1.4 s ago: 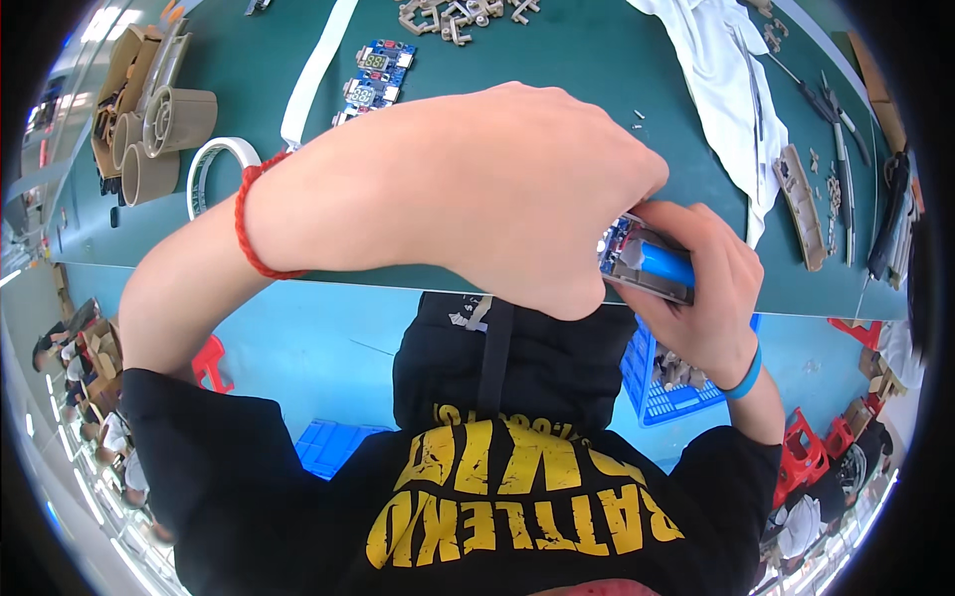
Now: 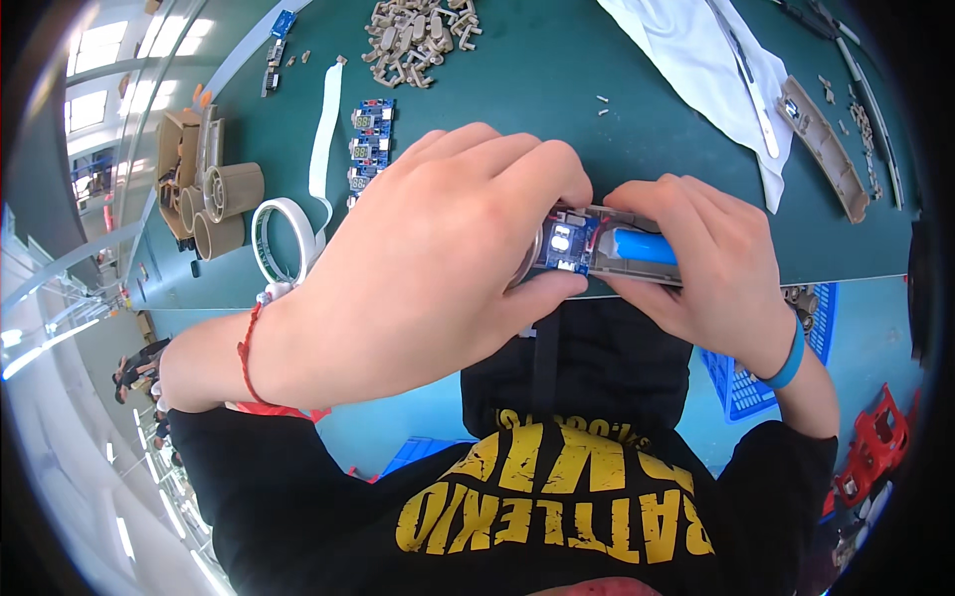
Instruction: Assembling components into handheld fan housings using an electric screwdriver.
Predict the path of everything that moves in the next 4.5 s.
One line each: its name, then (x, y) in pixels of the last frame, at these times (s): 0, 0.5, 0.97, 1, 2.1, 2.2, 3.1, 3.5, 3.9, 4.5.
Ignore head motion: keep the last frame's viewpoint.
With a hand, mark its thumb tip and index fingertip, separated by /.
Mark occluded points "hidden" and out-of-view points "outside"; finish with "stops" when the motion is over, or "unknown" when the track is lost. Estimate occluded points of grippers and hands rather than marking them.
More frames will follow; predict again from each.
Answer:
beige handheld fan body with battery and circuit board: (575, 243) (581, 246) (607, 250) (607, 251) (636, 262) (621, 257) (637, 260) (658, 262) (652, 262) (644, 257)
left hand: (540, 278)/(568, 207) (552, 279)/(572, 214) (556, 285)/(580, 218) (559, 286)/(582, 219) (546, 284)/(585, 211) (543, 283)/(585, 217) (530, 279)/(569, 223) (569, 253)/(605, 196) (559, 262)/(607, 188) (549, 262)/(605, 183)
right hand: (618, 270)/(621, 206) (622, 272)/(625, 212) (625, 273)/(624, 211) (626, 273)/(625, 211) (626, 282)/(627, 210) (627, 279)/(627, 209) (626, 282)/(628, 215) (623, 283)/(637, 223) (622, 284)/(634, 221) (625, 205)/(630, 216)

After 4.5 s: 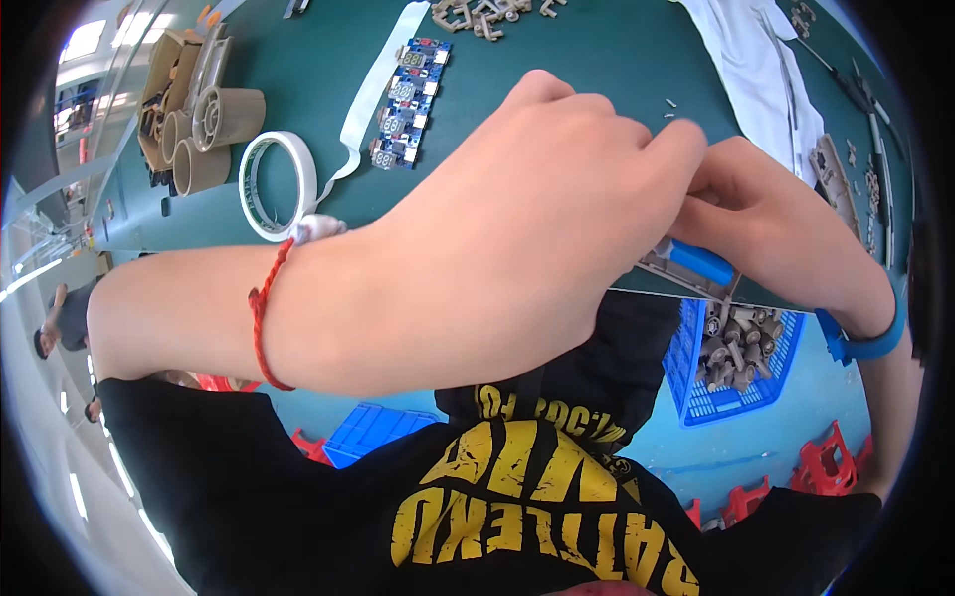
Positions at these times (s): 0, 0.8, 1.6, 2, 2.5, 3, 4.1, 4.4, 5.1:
beige handheld fan body with battery and circuit board: (679, 259) (673, 252) (607, 220) (603, 222) (628, 215) (645, 228) (664, 230) (664, 228) (644, 215)
black electric screwdriver: hidden hidden hidden hidden hidden hidden (897, 295) (881, 289) (885, 247)
left hand: (586, 247)/(663, 183) (593, 246)/(635, 200) (579, 228)/(602, 181) (572, 240)/(606, 188) (595, 238)/(617, 178) (606, 259)/(632, 192) (630, 205)/(653, 185) (628, 209)/(657, 189) (602, 229)/(629, 178)
right hand: (663, 206)/(658, 217) (659, 222)/(666, 182) (622, 204)/(623, 237) (643, 211)/(643, 223) unknown

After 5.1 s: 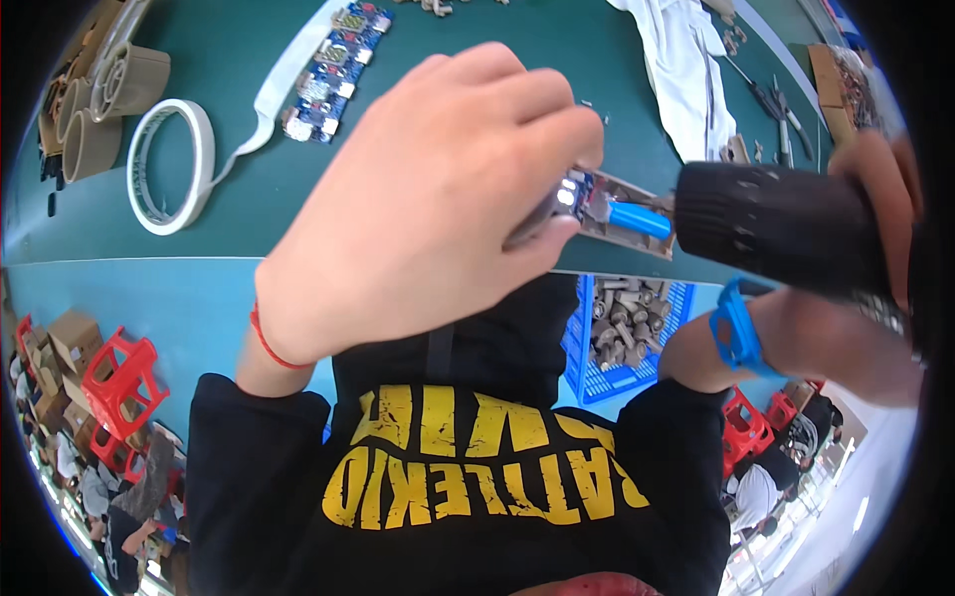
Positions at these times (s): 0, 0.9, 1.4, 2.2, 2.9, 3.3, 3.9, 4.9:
beige handheld fan body with battery and circuit board: (582, 201) (590, 198) (596, 197) (606, 201) (580, 203) (557, 201) (566, 201) (565, 207)
black electric screwdriver: (798, 231) (808, 235) (786, 245) (791, 234) (849, 204) (835, 197) stops
beige fan handle cover: (737, 150) (737, 150) (737, 150) (737, 150) (737, 150) (737, 150) (766, 252) (756, 270)
left hand: (535, 215)/(572, 165) (555, 206)/(569, 158) (568, 203)/(578, 157) (574, 195)/(575, 156) (543, 223)/(585, 166) (535, 229)/(573, 169) (527, 228)/(569, 171) (524, 233)/(577, 176)

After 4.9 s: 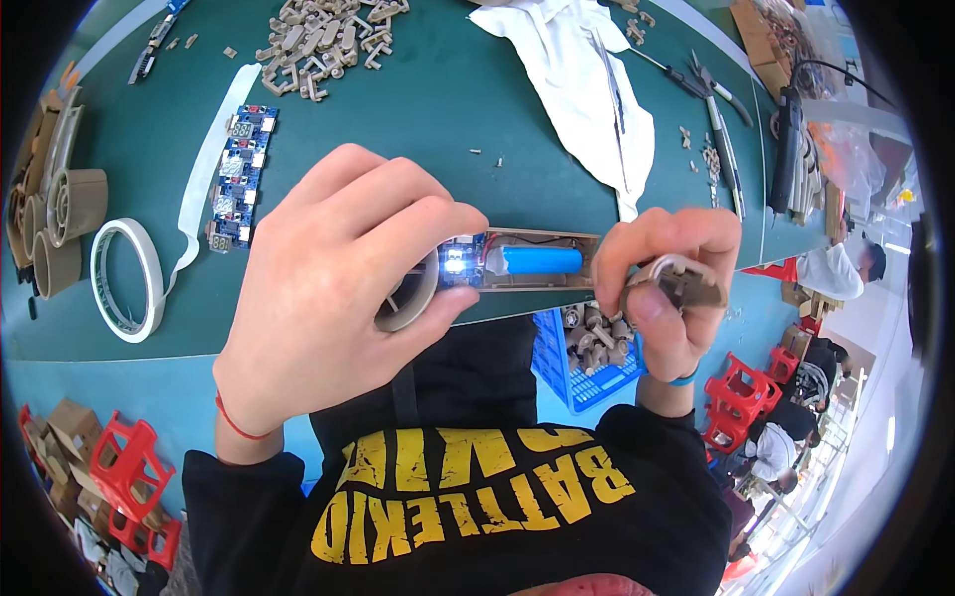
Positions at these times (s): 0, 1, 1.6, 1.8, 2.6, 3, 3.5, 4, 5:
beige handheld fan body with battery and circuit board: (466, 261) (467, 270) (459, 269) (465, 272) (468, 273) (472, 279) (488, 295) (471, 298) (447, 284)
beige fan handle cover: (675, 283) (639, 245) (588, 259) (622, 280) (554, 316) (571, 305) (554, 312) (556, 325) (505, 285)
small beige switch button: (704, 297) (565, 177) stops
left hand: (435, 291)/(467, 231) (439, 305)/(480, 213) (451, 324)/(459, 219) (445, 324)/(441, 245) (440, 305)/(434, 242) (443, 308)/(438, 245) (441, 313)/(433, 246) (435, 311)/(428, 244) (465, 342)/(477, 209)
right hand: (627, 294)/(665, 215) (613, 270)/(592, 188) (550, 299)/(551, 215) (580, 303)/(594, 224) (536, 347)/(514, 263) (546, 342)/(525, 259) (554, 347)/(519, 273) (548, 354)/(514, 275) (493, 315)/(496, 242)

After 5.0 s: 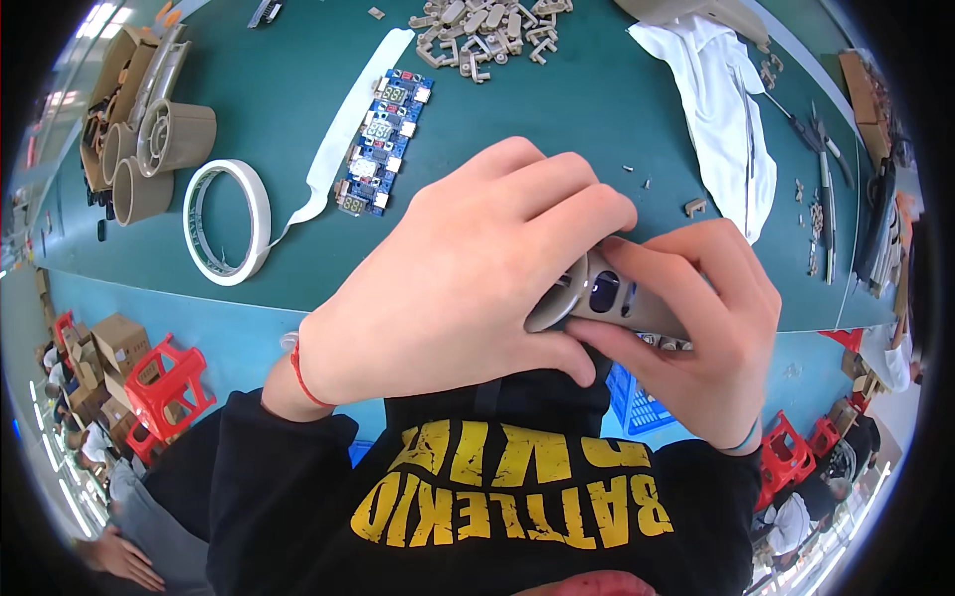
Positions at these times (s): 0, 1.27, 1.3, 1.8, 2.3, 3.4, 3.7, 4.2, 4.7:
beige handheld fan body with battery and circuit board: (575, 289) (566, 274) (564, 274) (565, 276) (560, 277) (574, 290) (604, 260) (547, 205) (593, 192)
beige fan handle cover: (630, 301) (627, 288) (625, 288) (620, 293) (602, 293) (636, 349) (622, 328) (542, 301) (567, 279)
small beige switch button: (694, 207) (694, 207) (694, 207) (694, 207) (694, 207) (694, 207) (694, 207) (689, 197) (658, 260)
left hand: (578, 349)/(624, 224) (557, 301)/(579, 246) (558, 303)/(580, 248) (557, 312)/(599, 246) (543, 291)/(595, 249) (618, 367)/(592, 188) (640, 381)/(551, 116) (572, 289)/(587, 251) (603, 282)/(611, 238)
right hand: (607, 327)/(631, 258) (650, 341)/(654, 257) (651, 340)/(654, 257) (645, 338)/(658, 260) (613, 318)/(591, 317) (597, 371)/(621, 327) (615, 352)/(595, 320) (709, 214)/(707, 189) (647, 276)/(682, 247)

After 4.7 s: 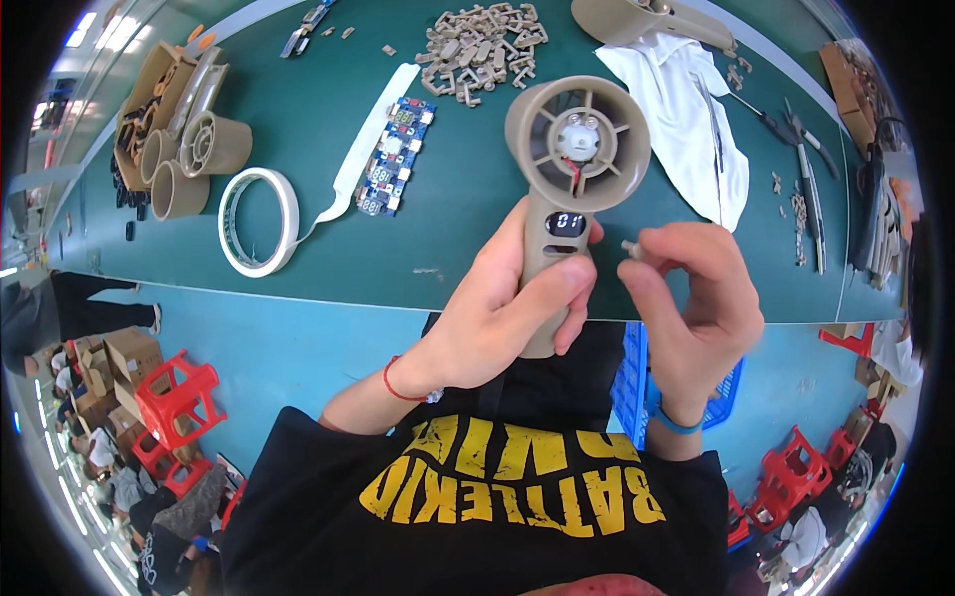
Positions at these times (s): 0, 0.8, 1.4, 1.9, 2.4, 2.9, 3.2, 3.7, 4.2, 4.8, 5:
beige handheld fan body with battery and circuit board: (570, 194) (157, 284) (581, 209) (591, 209) (534, 220) (380, 296) (574, 228) (591, 230) (600, 233) stops
beige fan handle cover: (552, 268) (557, 280) (561, 291) (577, 286) (529, 315) (545, 315) (553, 315) (570, 319) (573, 310) (572, 323) (571, 320)
small beige switch button: (631, 249) (636, 226) (581, 279) (593, 271) (668, 254) (616, 293) (572, 323) (583, 308) (580, 315) hidden hidden
left hand: (580, 267)/(591, 234) (355, 378)/(436, 272) (590, 335)/(587, 216) (593, 304)/(598, 224) (537, 301)/(563, 247) (461, 387)/(518, 229) (560, 354)/(572, 244) (595, 355)/(581, 248) (579, 326)/(580, 255) (583, 335)/(593, 253) (586, 338)/(591, 252)
right hand: (625, 265)/(650, 233) (629, 249)/(649, 221) (589, 304)/(596, 273) (604, 289)/(602, 274) (679, 257)/(684, 245) (647, 303)/(685, 269) (578, 348)/(608, 314) (590, 322)/(597, 296) (585, 324)/(600, 283) (595, 326)/(626, 230) (600, 316)/(623, 226)

